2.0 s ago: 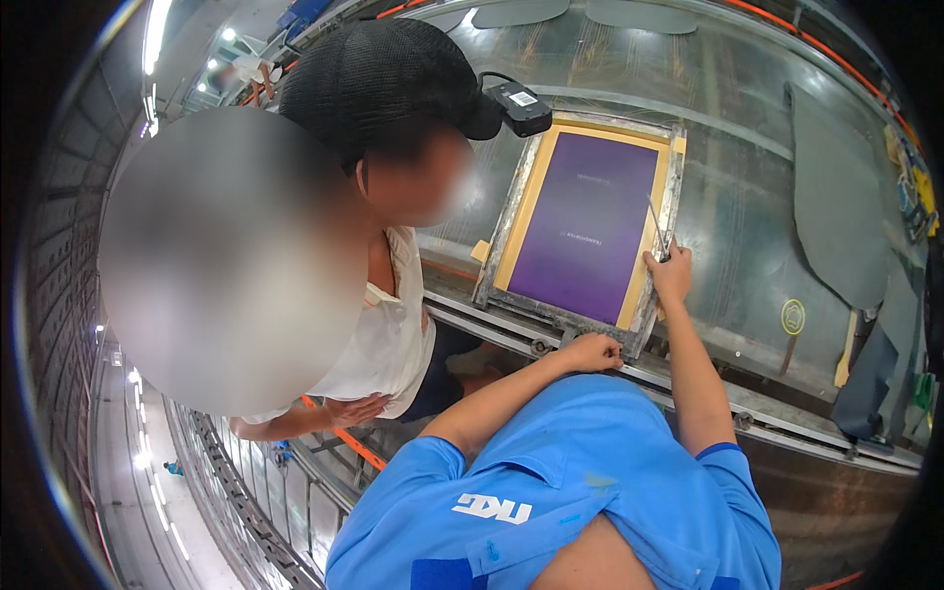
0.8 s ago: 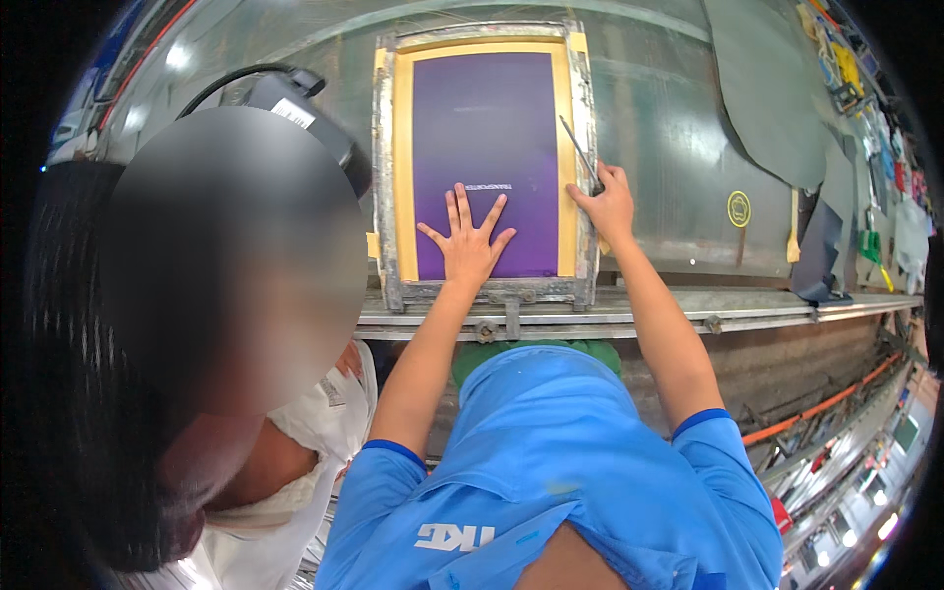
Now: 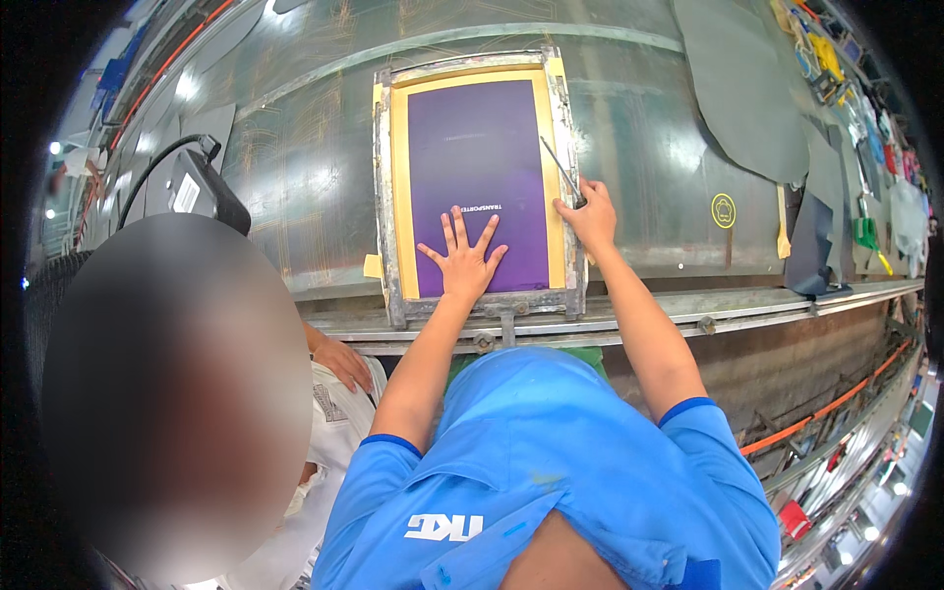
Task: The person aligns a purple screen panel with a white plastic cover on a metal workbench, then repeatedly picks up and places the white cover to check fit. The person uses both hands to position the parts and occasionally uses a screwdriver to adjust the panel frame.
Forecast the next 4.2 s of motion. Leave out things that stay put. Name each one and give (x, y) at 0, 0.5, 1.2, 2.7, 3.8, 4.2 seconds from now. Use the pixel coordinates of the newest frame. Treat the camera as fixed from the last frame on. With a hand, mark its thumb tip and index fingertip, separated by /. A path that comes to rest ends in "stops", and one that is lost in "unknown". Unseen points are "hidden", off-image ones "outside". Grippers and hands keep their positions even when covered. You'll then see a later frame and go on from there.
purple printing screen in metal frame: (476, 186) (478, 186) (480, 187) (696, 185) (728, 203) (728, 203)
red-handled screwdriver: (574, 187) (574, 186) (575, 186) hidden (630, 142) (634, 139)
left hand: (504, 249)/(494, 217) (511, 248)/(499, 213) (495, 262)/(474, 228) (633, 257)/(607, 220) (464, 301)/(454, 294) (354, 283)/(346, 282)
right hand: (557, 203)/(576, 178) (558, 201)/(580, 177) (560, 200)/(579, 176) (761, 213)/(771, 204) (628, 151)/(624, 134) (609, 210)/(602, 200)

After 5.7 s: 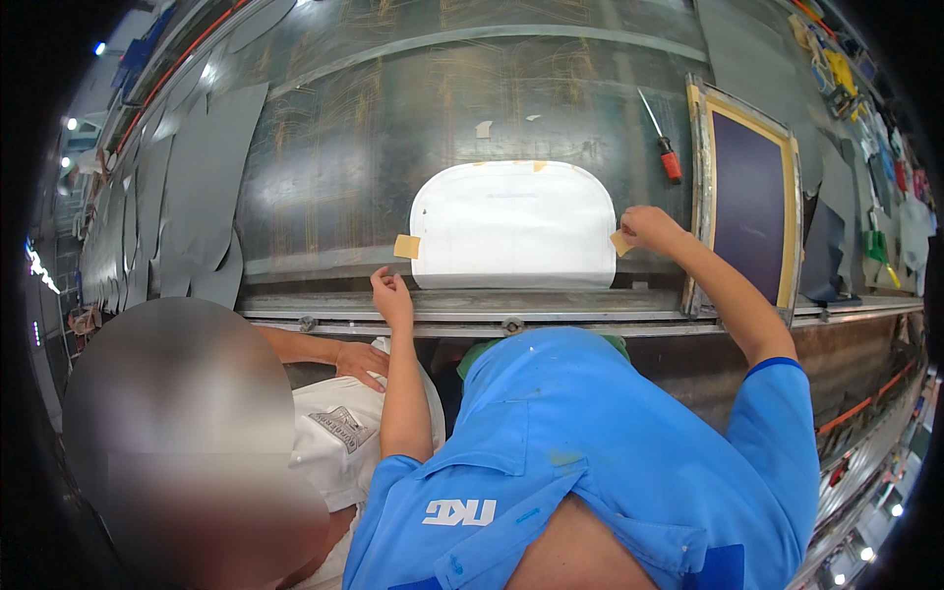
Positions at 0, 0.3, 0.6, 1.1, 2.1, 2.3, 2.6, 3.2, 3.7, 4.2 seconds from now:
left hand: (395, 276)/(385, 270) (411, 275)/(401, 275) (417, 274)/(404, 273) (418, 275)/(406, 273) (418, 277)/(408, 276) (419, 278)/(408, 275) (417, 278)/(407, 276) (412, 273)/(410, 277) (411, 261)/(412, 271) (414, 257)/(419, 265)
right hand: (628, 237)/(631, 231) (629, 236)/(629, 228) (626, 233)/(629, 231) (626, 234)/(628, 233) (629, 242)/(630, 240) (631, 242)/(630, 242) (627, 245)/(631, 242) (620, 248)/(626, 248) (633, 243)/(646, 235) (608, 204)/(610, 214)

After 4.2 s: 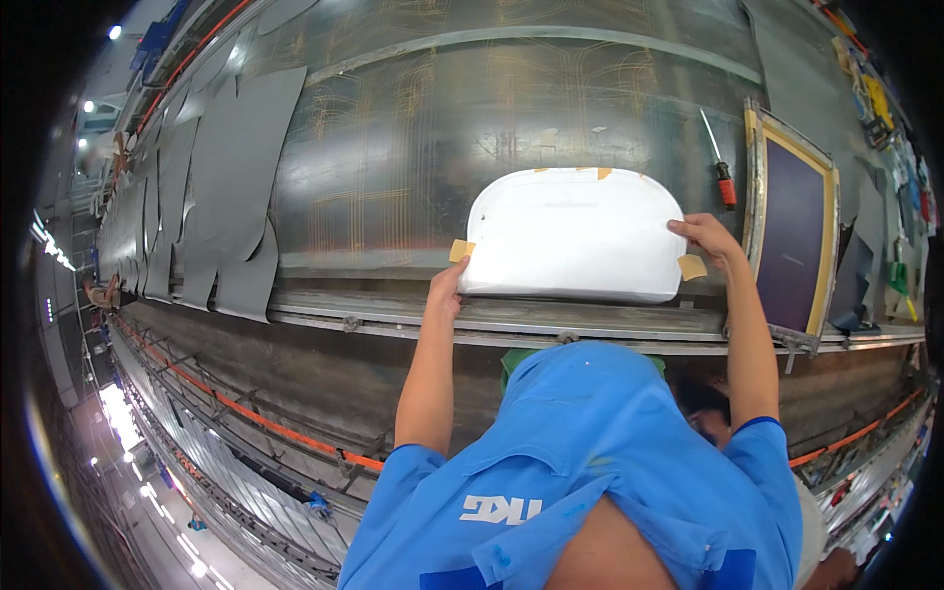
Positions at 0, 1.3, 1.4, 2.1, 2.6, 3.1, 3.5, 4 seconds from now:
white rounded cover sheet with tape tabs: (574, 235) (579, 239) (582, 232) (320, 121) (322, 260) (218, 283) outside (564, 58)
left hand: (467, 257)/(470, 264) (460, 255)/(473, 257) (462, 255)/(474, 257) (51, 277)/(47, 278) unknown
right hand: (669, 225)/(669, 233) (676, 238)/(673, 242) (673, 241)/(672, 248) (664, 217)/(651, 117) unknown

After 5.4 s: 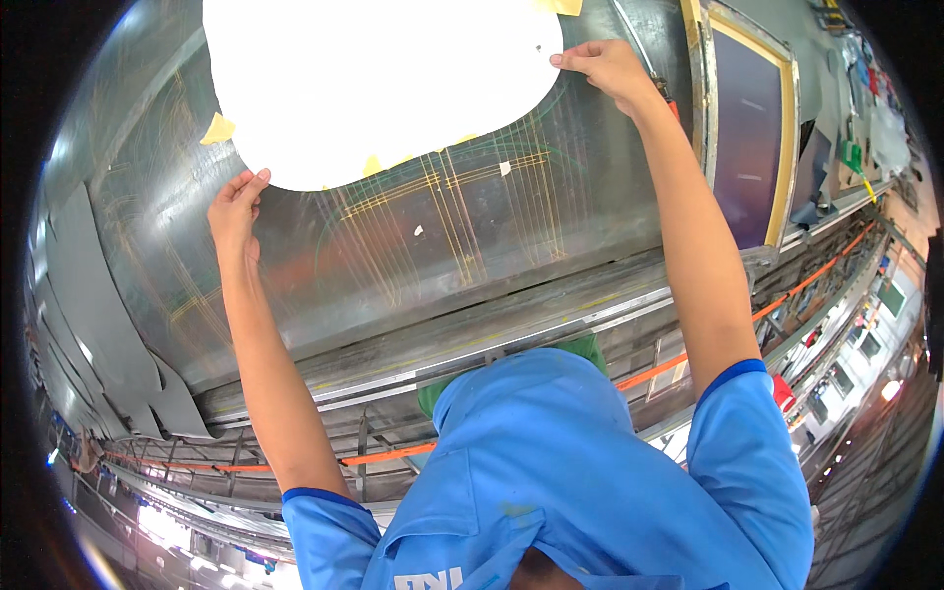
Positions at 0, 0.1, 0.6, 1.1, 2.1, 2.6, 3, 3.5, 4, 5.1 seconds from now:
white rounded cover sheet with tape tabs: (381, 59) (380, 66) (388, 84) (389, 84) (380, 22) (386, 24) (385, 19) (383, 17) (375, 17) (396, 86)
left hand: (269, 173)/(257, 175) (271, 174)/(260, 175) (274, 170)/(262, 175) (277, 168)/(264, 174) (265, 171)/(256, 180) (267, 168)/(257, 179) (267, 166)/(256, 176) (268, 171)/(258, 181) (275, 161)/(277, 166) (275, 163)/(268, 169)
right hand: (550, 61)/(564, 60) (552, 65)/(565, 61) (556, 66)/(570, 65) (560, 68)/(573, 68) (549, 69)/(566, 72) (554, 69)/(566, 73) (554, 70)/(567, 75) (553, 67)/(565, 71) (587, 60)/(594, 65) (581, 60)/(591, 62)

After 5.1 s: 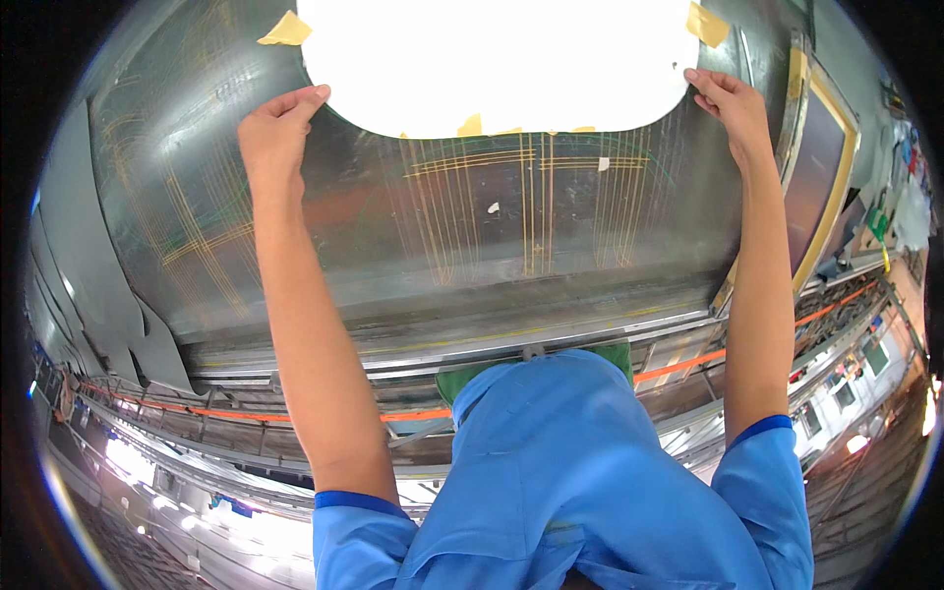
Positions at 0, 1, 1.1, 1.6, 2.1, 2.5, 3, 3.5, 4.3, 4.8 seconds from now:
white rounded cover sheet with tape tabs: (499, 37) outside outside outside outside outside outside (500, 23) outside outside
left hand: (328, 91)/(313, 98) (316, 105)/(305, 115) (318, 104)/(305, 114) (312, 106)/(297, 114) (332, 104)/(319, 112) (356, 100)/(348, 108) (355, 100)/(339, 108) (499, 108)/(490, 54) (505, 102)/(491, 44) (485, 107)/(462, 50)
right hand: (690, 74)/(692, 76) outside outside outside outside outside outside outside outside outside

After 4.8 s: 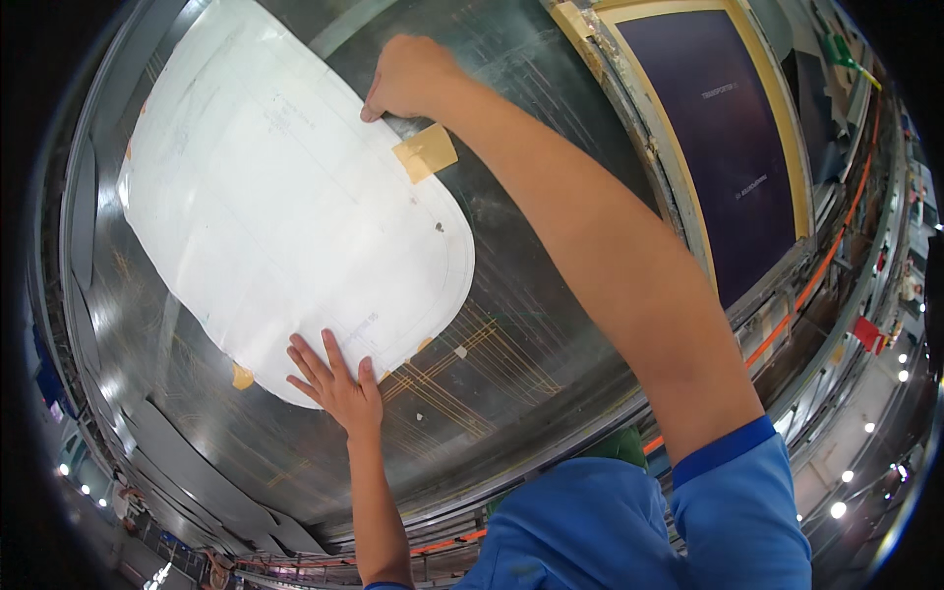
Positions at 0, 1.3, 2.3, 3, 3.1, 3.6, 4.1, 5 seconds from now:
white rounded cover sheet with tape tabs: (280, 206) (243, 271) (239, 243) (249, 223) (250, 235) (262, 237) (290, 277) (282, 263)
left hand: (365, 356)/(324, 329) (391, 344)/(340, 310) (306, 351)/(250, 347) (308, 357)/(253, 363) (306, 364)/(253, 370) (304, 358)/(248, 361) (351, 315)/(300, 291) (353, 315)/(307, 289)
right hand: (372, 114)/(379, 101) (258, 314)/(216, 282) (275, 349)/(222, 303) (236, 316)/(213, 287) (281, 296)/(253, 255) (419, 219)/(421, 136) (353, 306)/(312, 263) (339, 293)/(307, 250)

